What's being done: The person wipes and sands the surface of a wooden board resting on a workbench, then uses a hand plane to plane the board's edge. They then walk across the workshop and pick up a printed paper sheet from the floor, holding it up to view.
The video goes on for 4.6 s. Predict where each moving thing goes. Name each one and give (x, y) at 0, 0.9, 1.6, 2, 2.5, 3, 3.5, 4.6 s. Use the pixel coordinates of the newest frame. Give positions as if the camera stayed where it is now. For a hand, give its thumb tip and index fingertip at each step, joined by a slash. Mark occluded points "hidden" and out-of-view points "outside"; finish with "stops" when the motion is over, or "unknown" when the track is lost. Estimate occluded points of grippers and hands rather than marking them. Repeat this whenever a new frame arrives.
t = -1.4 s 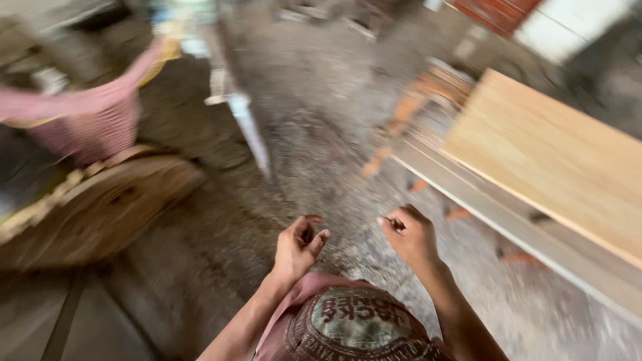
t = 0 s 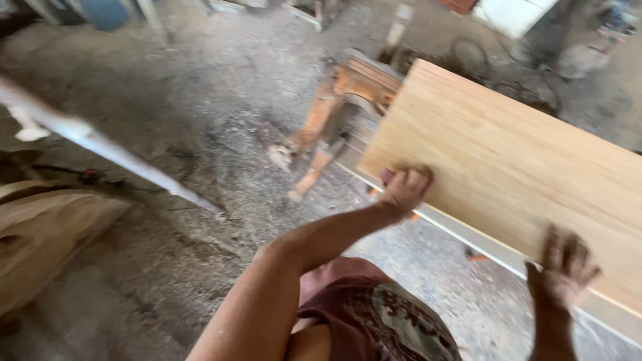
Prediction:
light wooden board: (512, 175) (517, 212) (553, 91) (505, 103) (501, 116) (445, 118) (391, 121) hidden
small pink sandpaper piece: (387, 178) (410, 110) hidden hidden hidden hidden hidden hidden
left hand: (415, 197)/(429, 171) (445, 173)/(449, 162) (428, 110)/(398, 96) (428, 144)/(389, 130) (434, 158)/(382, 146) (366, 167)/(341, 155) (247, 164)/(244, 167) (181, 127)/(182, 129)
right hand: (526, 261)/(556, 226) outside (622, 165)/(618, 154) (558, 116)/(558, 105) unknown

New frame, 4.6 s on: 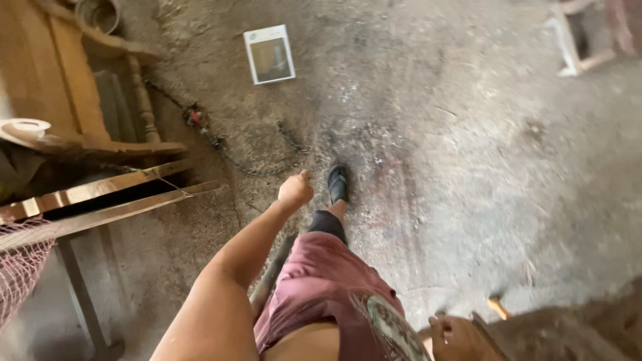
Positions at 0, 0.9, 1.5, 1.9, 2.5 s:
printed paper sheet: (269, 55) (269, 55) (267, 52) (263, 40) outside
left hand: (312, 182)/(311, 179) (266, 67)/(254, 75) (258, 46)/(240, 53) (258, 47)/(254, 42) outside
right hand: (435, 318)/(442, 321) (310, 52)/(312, 48) (270, 55)/(285, 50) (268, 43)/(282, 49) outside

